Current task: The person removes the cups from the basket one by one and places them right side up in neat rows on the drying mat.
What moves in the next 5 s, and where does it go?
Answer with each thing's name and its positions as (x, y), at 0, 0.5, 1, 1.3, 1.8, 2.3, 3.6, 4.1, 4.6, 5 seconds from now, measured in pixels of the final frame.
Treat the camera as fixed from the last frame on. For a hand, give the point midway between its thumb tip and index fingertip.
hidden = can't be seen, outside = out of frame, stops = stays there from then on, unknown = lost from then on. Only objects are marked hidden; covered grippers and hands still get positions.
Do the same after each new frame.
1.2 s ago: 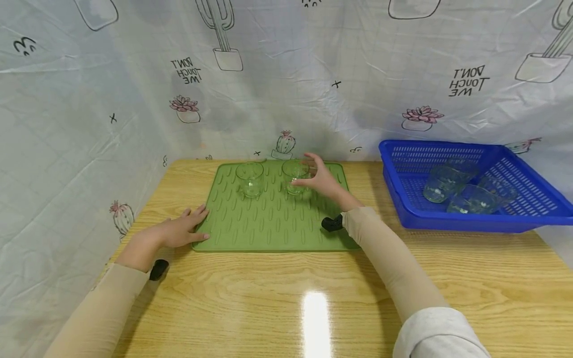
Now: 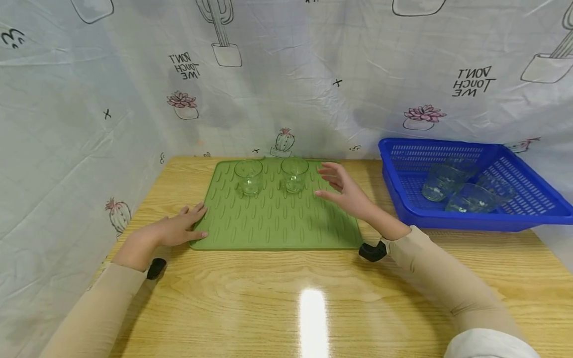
right hand: (316, 177) (335, 182) (361, 182) (381, 181) (424, 187) (453, 187) unknown

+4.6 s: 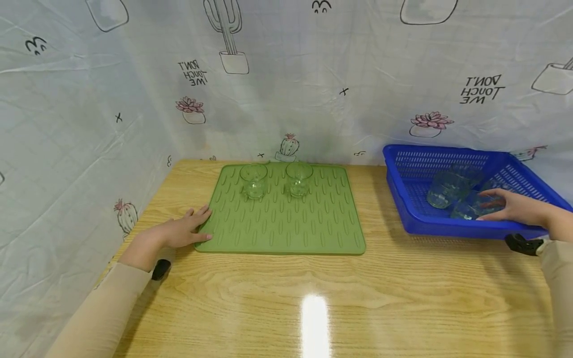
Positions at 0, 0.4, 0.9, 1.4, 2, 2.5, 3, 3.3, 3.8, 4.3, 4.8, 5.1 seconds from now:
clear glass cup: (474, 207) (474, 206) (476, 206) (474, 201) (476, 194) (470, 185) (456, 183) (443, 182) (419, 178) (395, 173) (374, 172) (364, 172)
right hand: (483, 208) (480, 207) (478, 204) (476, 197) (475, 187) (466, 177) (446, 175) (433, 173) (409, 169) (387, 165) (366, 163) (357, 163)

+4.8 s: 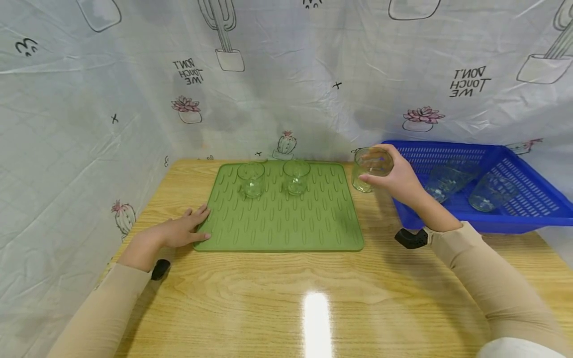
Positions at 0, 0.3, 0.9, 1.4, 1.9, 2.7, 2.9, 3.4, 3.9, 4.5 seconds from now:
clear glass cup: (371, 170) (361, 170) (342, 175) (340, 178) stops
right hand: (363, 160) (354, 160) (334, 167) (332, 170) (331, 169) (330, 169) (330, 170) (332, 170) (334, 170) (340, 170)

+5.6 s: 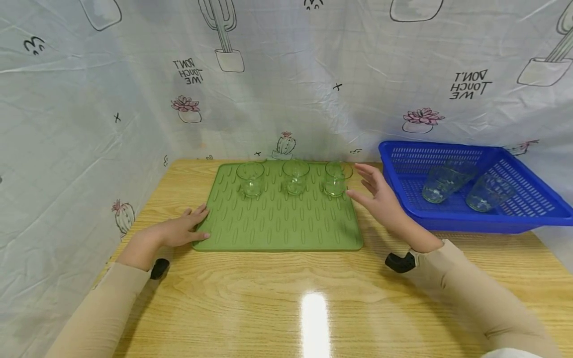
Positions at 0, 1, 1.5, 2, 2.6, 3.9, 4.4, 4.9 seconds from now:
right hand: (351, 178) (404, 169) (430, 179) (459, 183) (486, 178) unknown

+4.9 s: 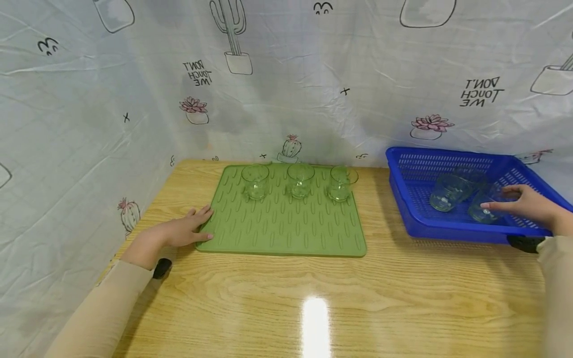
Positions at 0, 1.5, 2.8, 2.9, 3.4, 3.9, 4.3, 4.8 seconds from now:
clear glass cup: (492, 203) (500, 196) (461, 175) (457, 173) (436, 167) (409, 173) (386, 185) (356, 192)
right hand: (496, 198) (490, 183) (455, 161) (451, 158) (429, 156) (399, 163) (376, 177) (345, 187)

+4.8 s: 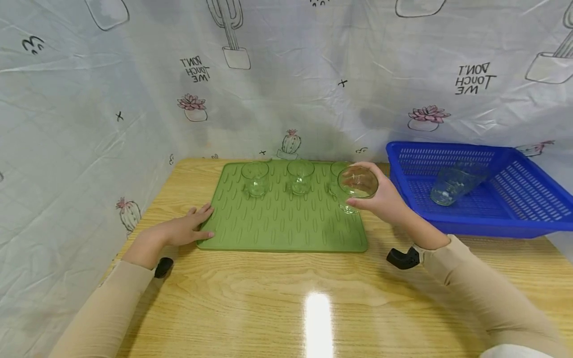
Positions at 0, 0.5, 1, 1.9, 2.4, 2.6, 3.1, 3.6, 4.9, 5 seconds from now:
clear glass cup: (355, 189) (322, 194) (291, 202) (254, 220) (243, 218) stops
right hand: (345, 184) (311, 189) (279, 198) (242, 217) (232, 215) (230, 213) (231, 214) (234, 215) (293, 215) (303, 214)

